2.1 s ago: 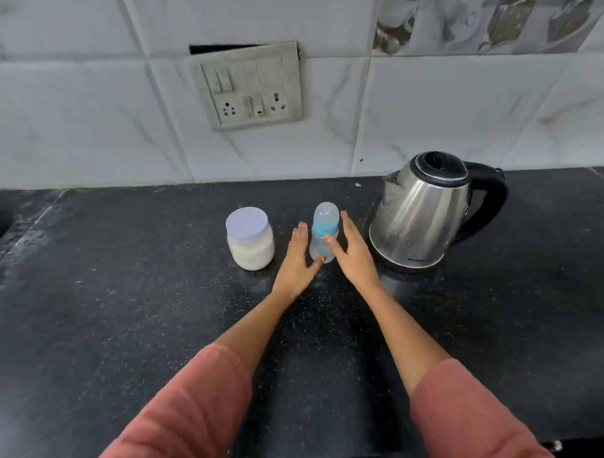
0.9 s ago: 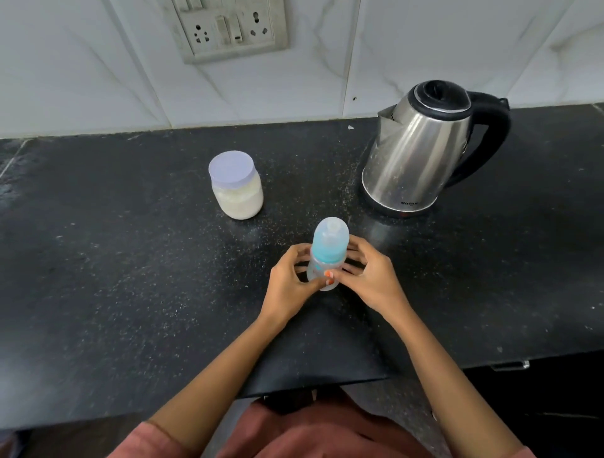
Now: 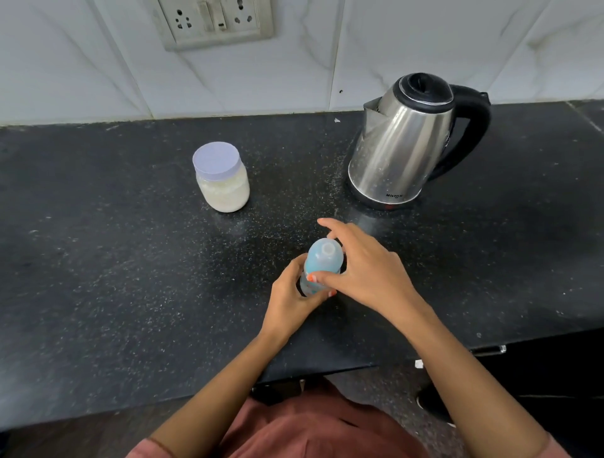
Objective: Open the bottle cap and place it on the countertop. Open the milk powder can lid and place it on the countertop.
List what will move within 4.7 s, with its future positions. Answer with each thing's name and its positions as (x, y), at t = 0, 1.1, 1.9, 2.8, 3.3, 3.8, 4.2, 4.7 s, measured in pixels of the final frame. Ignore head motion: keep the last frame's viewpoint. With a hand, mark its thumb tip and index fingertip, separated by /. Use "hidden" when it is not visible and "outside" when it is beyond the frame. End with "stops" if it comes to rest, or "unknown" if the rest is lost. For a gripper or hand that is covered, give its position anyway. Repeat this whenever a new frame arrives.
blue bottle cap with clear cover: (324, 258) (323, 265) (323, 267) (324, 264) (344, 246) (400, 251) (400, 256) (388, 257)
left hand: (334, 291)/(318, 255) (331, 292)/(321, 261) (330, 293)/(319, 257) (329, 292)/(319, 257) (331, 294)/(318, 256) (329, 293)/(318, 257) (332, 296)/(319, 257) (280, 269)/(258, 232)
right hand: (306, 273)/(316, 215) (303, 259)/(316, 231) (310, 259)/(311, 238) (308, 272)/(298, 235) (341, 255)/(318, 220) (395, 256)/(394, 228) (392, 262)/(394, 233) (328, 223)/(328, 205)

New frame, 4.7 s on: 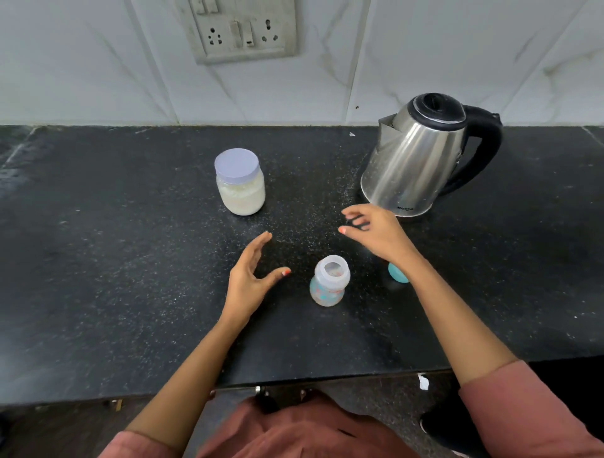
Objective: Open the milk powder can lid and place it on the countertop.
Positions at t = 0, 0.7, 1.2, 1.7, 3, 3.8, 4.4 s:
clear milk powder jar: (242, 190) (239, 189) (236, 201) (230, 254) (215, 280) (228, 286) (223, 284)
round lavender jar lid: (236, 164) (235, 162) (234, 174) (228, 227) (218, 258) (224, 265) (223, 260)
left hand: (290, 272)/(272, 235) (256, 203)/(224, 166) (251, 214)/(222, 174) (251, 271)/(219, 221) (251, 296)/(222, 243) (251, 301)/(224, 256) (246, 299)/(225, 247)
right hand: (339, 230)/(340, 213) (244, 197)/(250, 157) (243, 210)/(246, 166) (237, 269)/(243, 210) (208, 281)/(211, 225) (244, 282)/(197, 260) (202, 279)/(212, 236)

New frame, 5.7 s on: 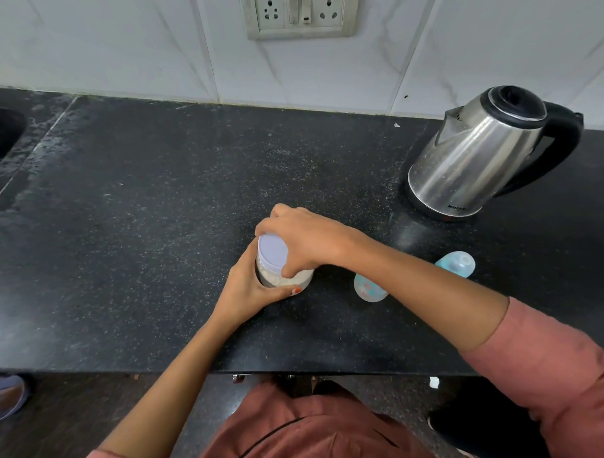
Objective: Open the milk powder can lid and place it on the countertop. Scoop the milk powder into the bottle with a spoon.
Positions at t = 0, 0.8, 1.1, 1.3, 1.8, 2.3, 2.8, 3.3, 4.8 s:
clear milk powder jar: (284, 272) (285, 259) stops
round lavender jar lid: (280, 248) (291, 207) (290, 213) stops
right hand: (284, 269)/(254, 228) (286, 223)/(277, 187) (284, 231)/(277, 196) (284, 229)/(279, 187) (284, 237)/(284, 244) (285, 242)/(278, 232) (291, 241)/(289, 238) (291, 237)/(288, 235) (291, 257)/(289, 259)

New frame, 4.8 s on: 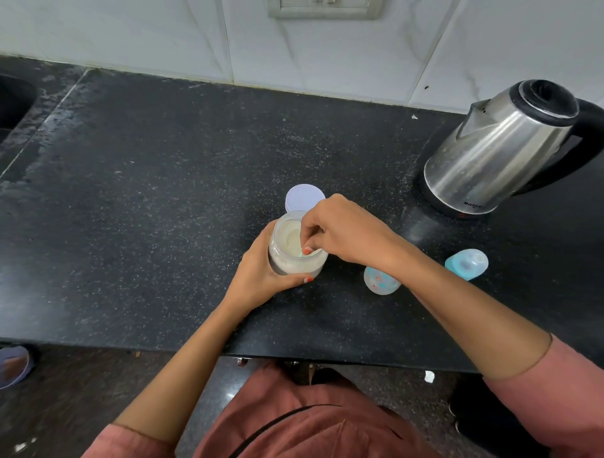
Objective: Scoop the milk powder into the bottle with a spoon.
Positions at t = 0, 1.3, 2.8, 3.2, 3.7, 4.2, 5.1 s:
clear printed baby bottle: (383, 279) (383, 279) (383, 279) (383, 279) (383, 279) (383, 279) (368, 278)
small light blue scoop: hidden (313, 243) (312, 246) (314, 234) (321, 225) (317, 221) (319, 218)
left hand: (313, 277)/(296, 220) (312, 276)/(295, 220) (312, 277)/(295, 222) (315, 280)/(286, 213) (304, 255)/(273, 217) (393, 298)/(379, 260) (394, 298)/(370, 258)
right hand: (306, 245)/(303, 246) (320, 228)/(321, 227) (317, 232)/(315, 230) (334, 221)/(333, 221) (342, 214)/(340, 215) (340, 206)/(339, 206) (340, 204)/(341, 204)

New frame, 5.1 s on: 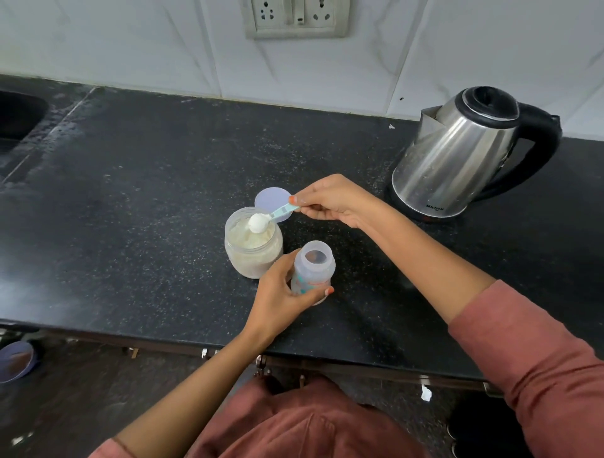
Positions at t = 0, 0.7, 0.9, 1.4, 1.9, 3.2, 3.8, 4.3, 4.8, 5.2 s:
clear printed baby bottle: (312, 271) (214, 245) (209, 238) (210, 231) (216, 231) stops
small light blue scoop: (273, 215) (274, 205) (272, 199) (258, 193) (250, 199) (247, 204) (245, 197) (247, 194) (246, 200) (250, 193)
left hand: (332, 290)/(317, 253) (243, 271)/(204, 226) (232, 257)/(203, 222) (230, 247)/(207, 213) (235, 244)/(215, 211) stops
right hand: (289, 201)/(292, 202) (292, 195)/(292, 194) (292, 189)/(292, 189) (279, 183)/(278, 184) (266, 189)/(263, 187) (268, 206)/(275, 208) (268, 204)/(274, 206) (274, 201)/(276, 199) (268, 211)/(276, 214) (276, 202)/(278, 203)

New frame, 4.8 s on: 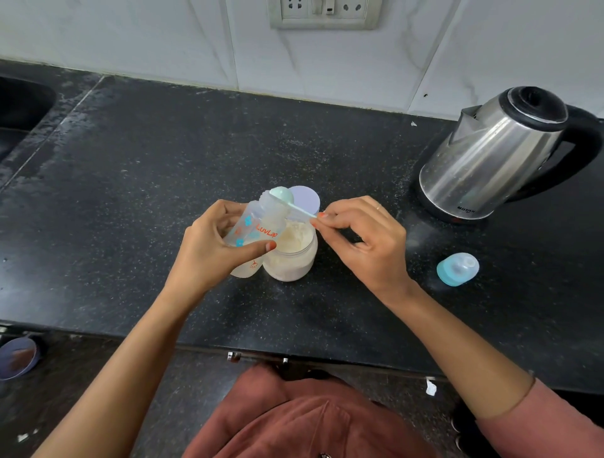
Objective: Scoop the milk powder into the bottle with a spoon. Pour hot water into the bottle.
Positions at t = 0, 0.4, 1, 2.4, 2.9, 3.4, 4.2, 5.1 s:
clear printed baby bottle: (257, 232) (256, 232) (240, 235) (288, 216) (402, 202) (407, 197) (404, 185) (389, 175)
small light blue scoop: (292, 203) (296, 196) (289, 227) hidden (289, 237) stops
left hand: (276, 245)/(255, 212) (276, 246)/(256, 212) (263, 254)/(236, 215) (309, 239)/(280, 188) (420, 221)/(404, 174) (420, 208)/(406, 177) (417, 196)/(400, 169) (401, 186)/(384, 157)
right hand: (317, 216)/(325, 219) (326, 206)/(328, 207) (303, 227)/(307, 226) (342, 224)/(338, 227) (435, 210)/(432, 203) (528, 168)/(535, 158) (587, 132)/(575, 128) (573, 127)/(583, 115)

